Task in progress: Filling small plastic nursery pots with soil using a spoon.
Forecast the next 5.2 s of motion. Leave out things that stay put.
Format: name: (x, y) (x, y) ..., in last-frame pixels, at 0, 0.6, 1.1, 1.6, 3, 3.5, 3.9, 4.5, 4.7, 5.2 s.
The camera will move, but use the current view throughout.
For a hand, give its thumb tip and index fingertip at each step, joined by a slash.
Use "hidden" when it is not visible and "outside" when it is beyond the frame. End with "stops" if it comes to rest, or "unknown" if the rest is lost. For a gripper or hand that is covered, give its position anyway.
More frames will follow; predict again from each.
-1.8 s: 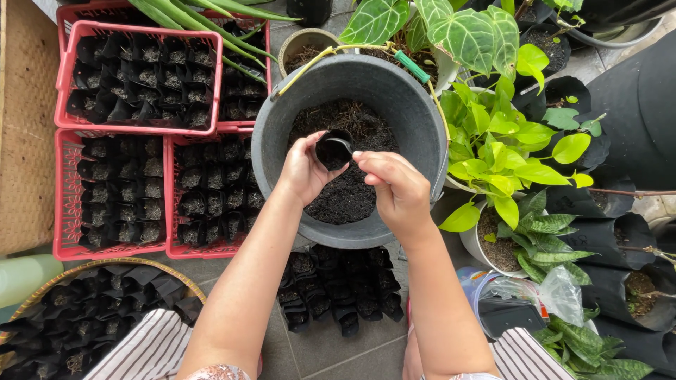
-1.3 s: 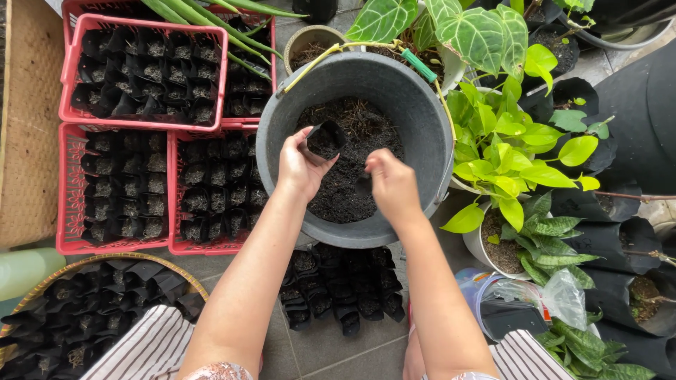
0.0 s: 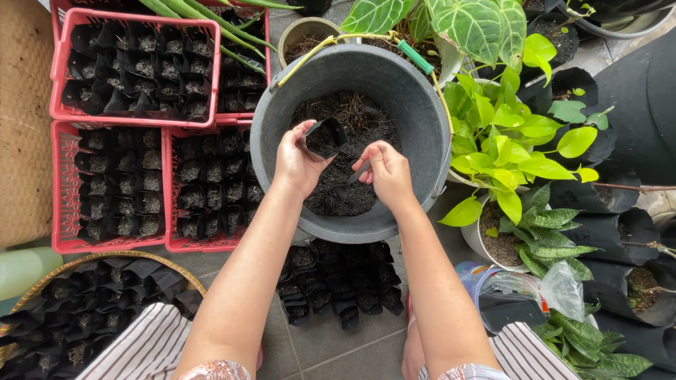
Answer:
small black plastic nursery bag: (323, 139) (324, 141) (332, 147) (332, 146) (327, 143) (327, 143) (326, 143) (329, 146) (324, 146) (339, 161)
metal spoon with teal handle: (360, 172) (378, 168) (386, 143) (351, 145) (359, 187) (362, 183) (399, 160) (343, 149) (346, 163) (359, 231)
left hand: (299, 128)/(312, 122) (300, 130)/(313, 121) (311, 130)/(326, 124) (310, 129)/(327, 122) (301, 129)/(312, 119) (301, 129)/(312, 119) (301, 130)/(314, 121) (308, 130)/(322, 124) (309, 133)/(327, 126) (318, 139)/(340, 142)
right hand: (374, 143)/(363, 160) (427, 129)/(408, 143) (452, 129)/(428, 134) (376, 176)/(363, 167) (361, 174)/(358, 182) (389, 150)/(377, 162) (466, 127)/(448, 138) (357, 166)/(350, 157) (316, 186)/(318, 173) (393, 274)/(366, 261)

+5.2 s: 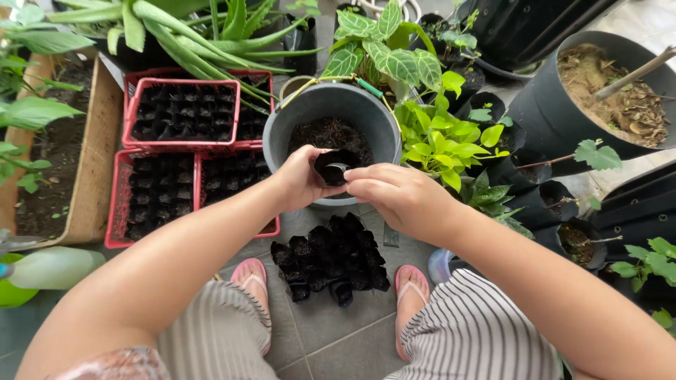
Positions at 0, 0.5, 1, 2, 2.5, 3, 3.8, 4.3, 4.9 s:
small black plastic nursery bag: (335, 167) (340, 150) (349, 171) (357, 179) (360, 179) (351, 179) (360, 186) (360, 184) (359, 174)
metal spoon with teal handle: (344, 168) (353, 156) (373, 174) (382, 176) (380, 171) (375, 176) (386, 183) (384, 183) (393, 173)
left hand: (320, 151)/(335, 154) (325, 135)/(340, 138) (331, 152)/(354, 143) (336, 161)/(360, 154) (337, 163)/(357, 154) (336, 160)/(359, 156) (345, 165)/(371, 165) (344, 164)/(367, 159) (333, 156)/(350, 146)
right hand: (364, 190)/(349, 188) (373, 174)/(356, 182) (400, 209)/(385, 199) (398, 205)/(389, 201) (395, 170)/(388, 168) (400, 184)/(385, 180) (411, 172)/(394, 162) (405, 179)/(390, 169) (417, 178)/(401, 171)

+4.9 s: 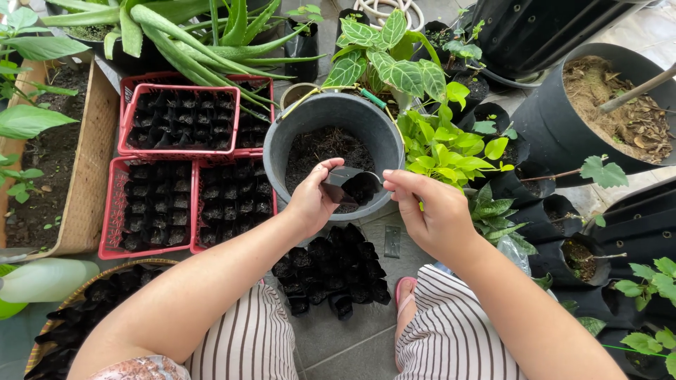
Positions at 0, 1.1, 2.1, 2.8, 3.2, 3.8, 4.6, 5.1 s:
small black plastic nursery bag: (350, 187) (339, 179) (340, 182) (344, 184) (344, 181) (351, 196) (355, 200) (348, 188)
metal spoon with teal handle: (378, 179) (379, 184) (351, 174) (356, 174) (360, 170) (376, 187) (375, 189) (364, 183)
left hand: (324, 169)/(340, 160) (318, 165)/(336, 161) (324, 165)/(338, 170) (329, 168)/(347, 166) (322, 165)/(344, 158) (333, 174)/(362, 172) (336, 180)/(365, 179) (326, 170)/(349, 163)
right hand: (402, 184)/(386, 177) (391, 172)/(381, 171) (371, 191)/(356, 190) (375, 192)/(364, 190) (375, 191)/(361, 188) (411, 177)/(400, 167) (398, 170)/(387, 159) (384, 206)/(370, 195)

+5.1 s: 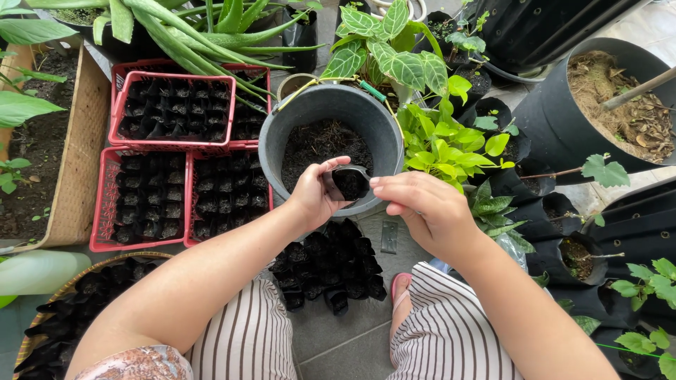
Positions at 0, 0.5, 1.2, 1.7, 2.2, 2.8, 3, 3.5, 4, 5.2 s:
small black plastic nursery bag: (348, 183) (345, 177) (350, 182) (346, 181) (350, 176) (342, 180) (343, 180) (339, 174) (312, 160) (307, 174)
metal spoon with teal handle: (367, 177) (385, 179) (375, 165) (367, 172) (361, 171) (354, 169) (357, 170) (357, 162) (373, 164) hidden
left hand: (325, 165)/(349, 158) (322, 163)/(339, 152) (331, 165)/(351, 157) (329, 164)/(350, 157) (330, 163)/(349, 158) (332, 167)/(347, 167) (329, 164)/(346, 165) (316, 162)/(338, 168) (290, 147)/(309, 144) (284, 161)/(303, 155)
right hand: (386, 201)/(372, 190) (384, 182)/(386, 167) (362, 165)/(366, 173) (365, 180)/(360, 167) (368, 190)/(357, 177) (359, 195)/(350, 194) (366, 196)/(354, 194) (378, 189)/(361, 182) (375, 156)/(371, 153) (334, 200)/(329, 197)

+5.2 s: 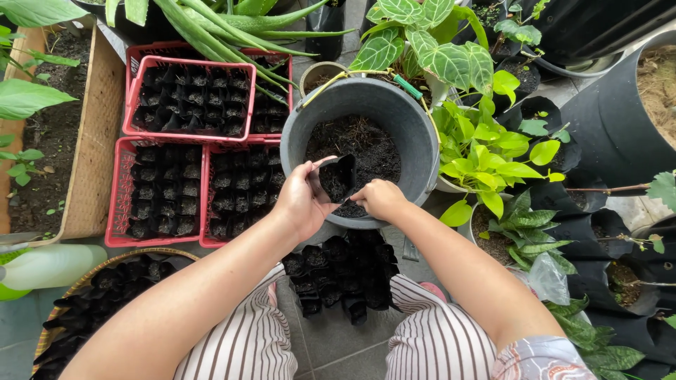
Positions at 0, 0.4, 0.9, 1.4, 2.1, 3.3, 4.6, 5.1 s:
small black plastic nursery bag: (334, 179) (338, 182) (338, 186) (341, 181) (383, 203) (385, 263) (333, 327) (332, 321)
left hand: (308, 164)/(329, 158) (312, 167)/(336, 160) (321, 163)/(348, 163) (316, 167)/(331, 177) (339, 167)/(367, 173) (366, 249)/(370, 239) (322, 330)/(325, 317) (324, 326)/(327, 324)
right hand: (359, 203)/(355, 199) (356, 206)/(358, 206) (354, 205)/(354, 208) (360, 190)/(359, 168) (394, 206)/(393, 211) (403, 275)/(411, 279) (345, 320)/(343, 322) (371, 309)/(372, 306)

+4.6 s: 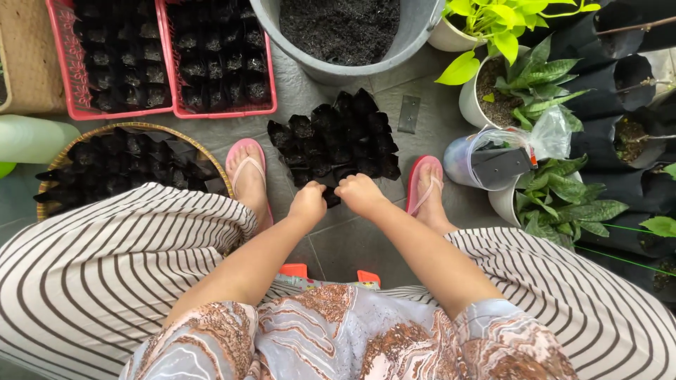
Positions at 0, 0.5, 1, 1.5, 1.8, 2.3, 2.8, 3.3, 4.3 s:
small black plastic nursery bag: (332, 195) (330, 190) (332, 191) (345, 183) (343, 186) (337, 194) (336, 195) (329, 193) (325, 189)
left hand: (320, 198)/(323, 187) (322, 195)/(325, 194) (330, 189)/(332, 182) (337, 181)/(336, 176) (332, 185)/(336, 182) (331, 184)/(337, 176) (334, 182)/(340, 172) (320, 176)/(310, 181) (316, 199)/(315, 196)
right hand: (343, 189)/(342, 191) (370, 178)/(371, 175) (356, 187)/(358, 195) (359, 192)/(360, 200) (357, 184)/(362, 189) (350, 182)/(351, 180) (352, 182)/(359, 175) (343, 187)/(342, 181) (340, 190)/(336, 190)

